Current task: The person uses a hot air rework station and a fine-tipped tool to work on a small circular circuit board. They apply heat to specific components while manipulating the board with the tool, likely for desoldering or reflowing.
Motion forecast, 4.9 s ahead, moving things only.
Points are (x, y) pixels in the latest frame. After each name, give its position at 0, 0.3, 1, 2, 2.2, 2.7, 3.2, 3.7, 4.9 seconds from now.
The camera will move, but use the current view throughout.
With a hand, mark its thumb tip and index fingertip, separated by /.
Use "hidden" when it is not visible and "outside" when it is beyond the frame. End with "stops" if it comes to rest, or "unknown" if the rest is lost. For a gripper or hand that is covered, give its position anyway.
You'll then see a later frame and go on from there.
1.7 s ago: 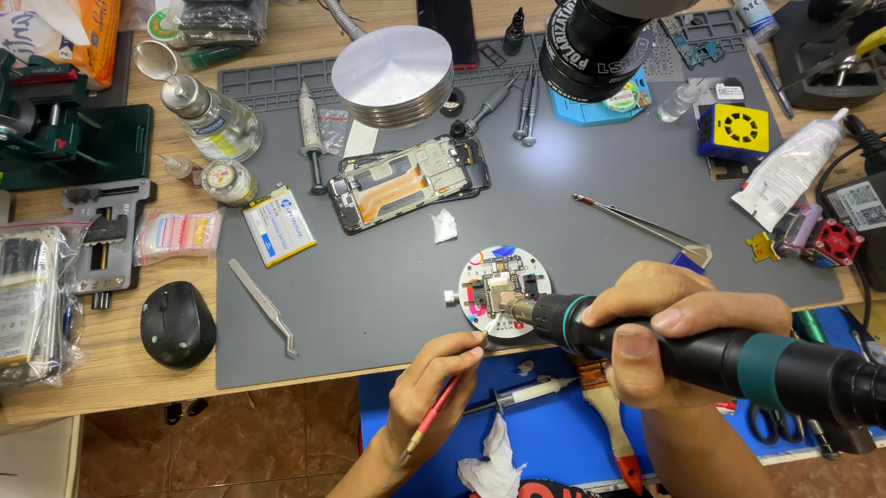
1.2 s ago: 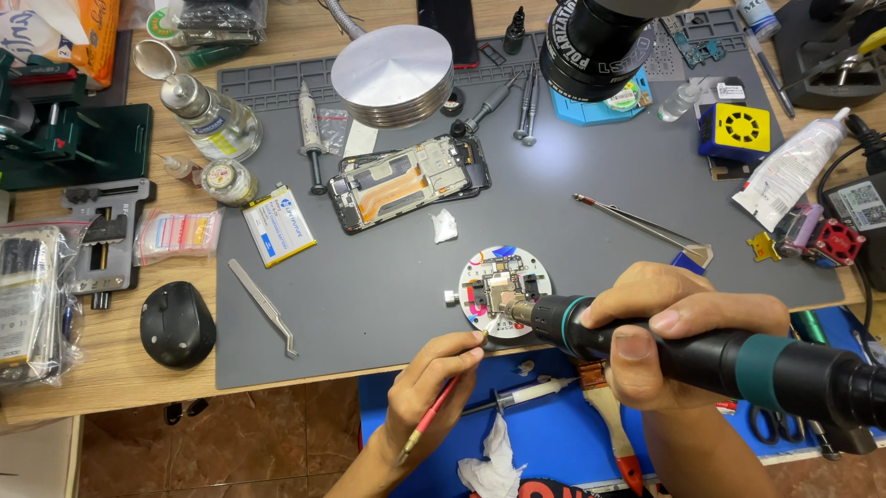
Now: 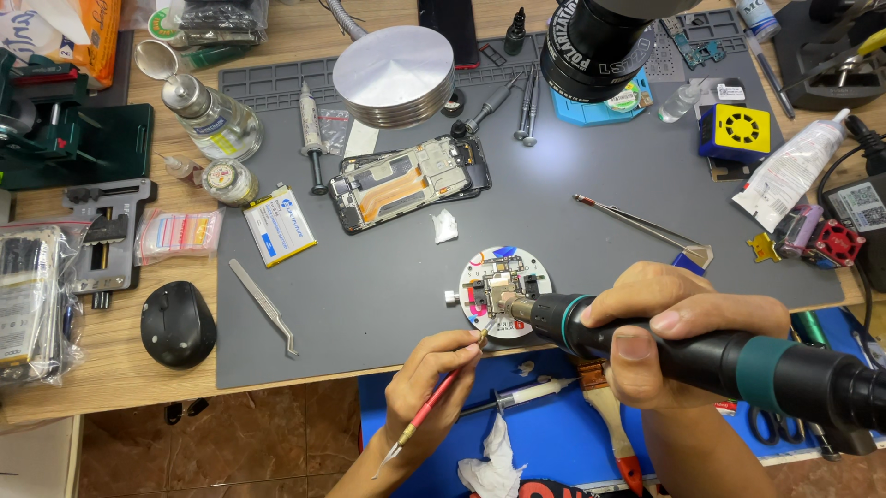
red-handled fine-tipped tool: (435, 397) (434, 406) (433, 405) (435, 406) (431, 406) (416, 397) (425, 394) (471, 428) (470, 424)
left hand: (475, 360)/(475, 354) (474, 362)/(478, 356) (474, 359)/(478, 356) (475, 360)/(479, 357) (475, 362)/(476, 357) (463, 365)/(467, 355) (483, 365)/(477, 346) (489, 376)/(494, 360) (483, 370)/(494, 352)

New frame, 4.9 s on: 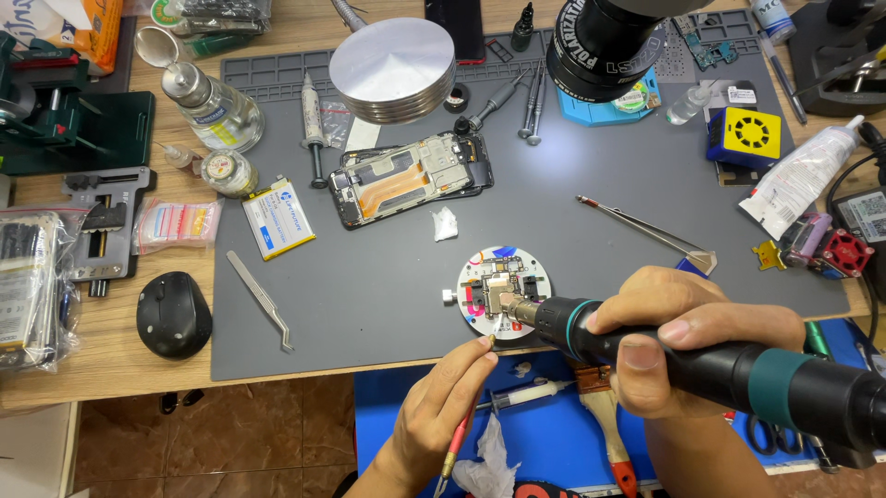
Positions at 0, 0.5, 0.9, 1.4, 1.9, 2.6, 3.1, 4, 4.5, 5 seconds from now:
red-handled fine-tipped tool: (462, 426) (456, 415) (455, 415) (457, 416) (447, 417) (423, 395) stops
left hand: (478, 372)/(490, 354) (483, 367)/(486, 352) (484, 365)/(487, 352) (484, 365)/(489, 352) (476, 369)/(483, 355) (466, 362)/(471, 352) stops

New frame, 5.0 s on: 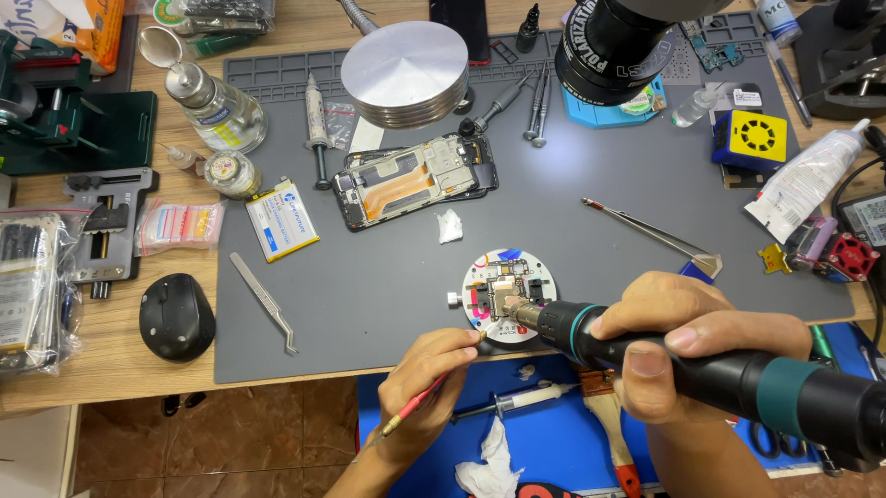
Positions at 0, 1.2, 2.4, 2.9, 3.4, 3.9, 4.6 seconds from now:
black and teal hot air gun: (723, 378) (719, 371) (724, 372) (726, 374) (730, 374) (726, 373) (713, 358)
right hand: (645, 346)/(697, 332) (639, 333)/(694, 323) (649, 337)/(698, 323) (648, 339)/(698, 325) (652, 338)/(702, 328) (647, 337)/(698, 323) (639, 325)/(688, 311)

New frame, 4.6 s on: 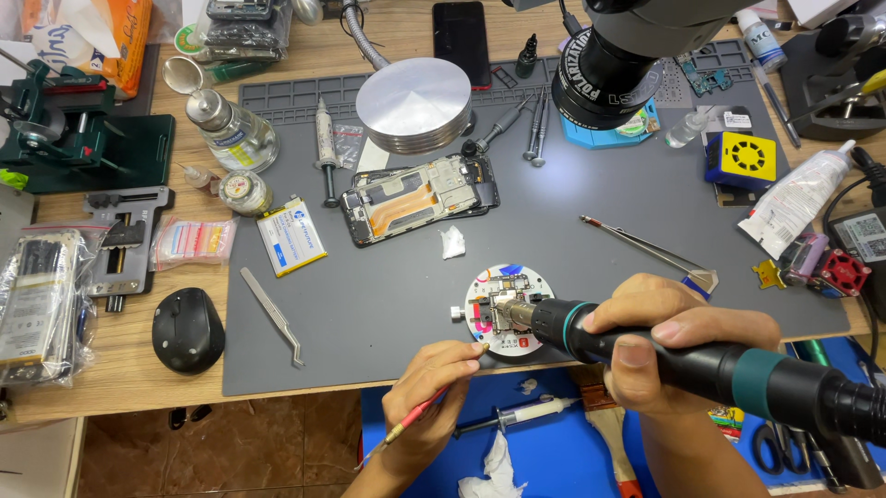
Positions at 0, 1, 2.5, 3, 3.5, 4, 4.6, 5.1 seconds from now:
black and teal hot air gun: (703, 368) (710, 368) (720, 373) (712, 375) (700, 365) (713, 359) (721, 352) (724, 357)
right hand: (633, 337)/(679, 324) (638, 333)/(686, 323) (646, 342)/(694, 328) (638, 346)/(686, 332) (629, 335)/(679, 322) (641, 328)/(689, 315) (649, 317)/(699, 303) (652, 323)/(701, 310)

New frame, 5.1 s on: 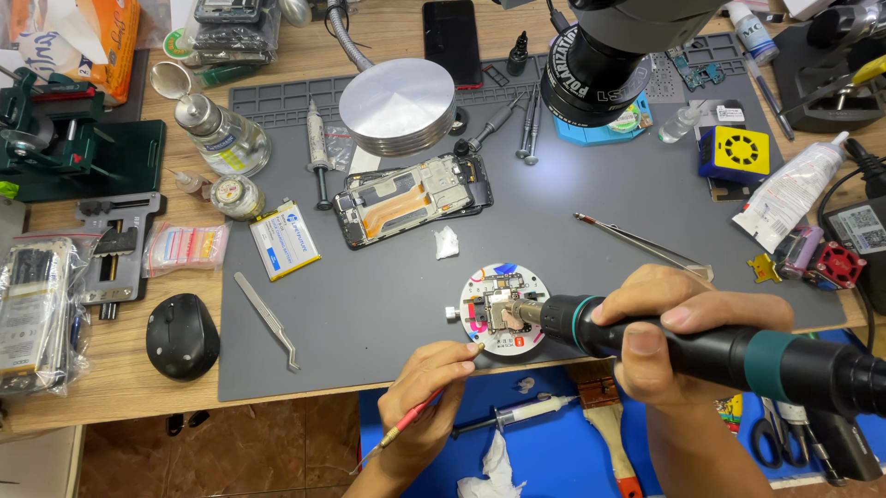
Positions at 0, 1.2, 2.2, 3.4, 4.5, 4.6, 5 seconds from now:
black and teal hot air gun: (714, 354) (715, 368) (695, 358) (715, 365) (718, 367) stops
right hand: (642, 322)/(691, 307) (640, 339)/(688, 324) (622, 327)/(672, 313) (639, 333)/(693, 319) (644, 337)/(695, 322) stops

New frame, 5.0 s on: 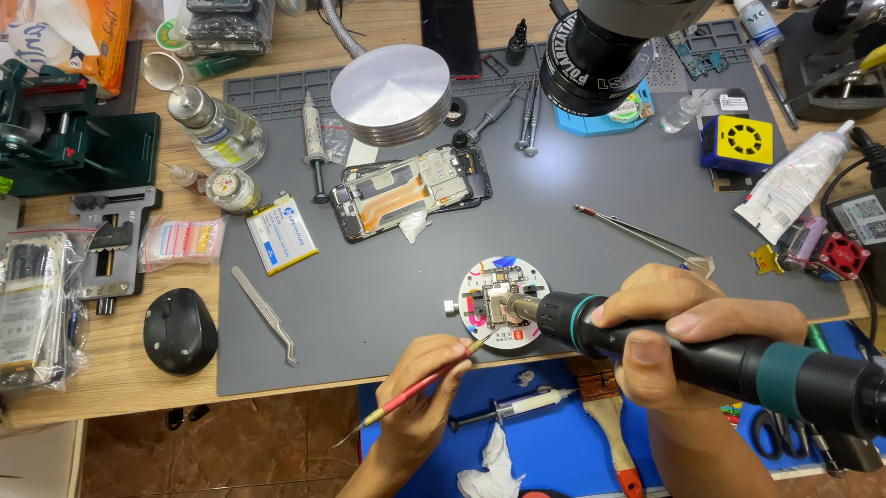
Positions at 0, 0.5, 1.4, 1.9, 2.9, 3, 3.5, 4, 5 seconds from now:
black and teal hot air gun: (721, 364) (721, 367) (718, 368) (713, 365) (712, 376) (712, 375) (705, 368) (704, 367) (697, 363)
red-handled fine-tipped tool: (413, 390) (412, 376) (413, 382) (407, 381) (398, 371) (398, 370) (401, 371) (402, 373) (404, 378)
right hand: (644, 332)/(698, 317) (641, 332)/(695, 320) (640, 337)/(694, 322) (638, 336)/(689, 322) (638, 345)/(690, 327) (636, 345)/(690, 327) (632, 341)/(683, 323) (632, 338)/(683, 323) (623, 332)/(674, 317)

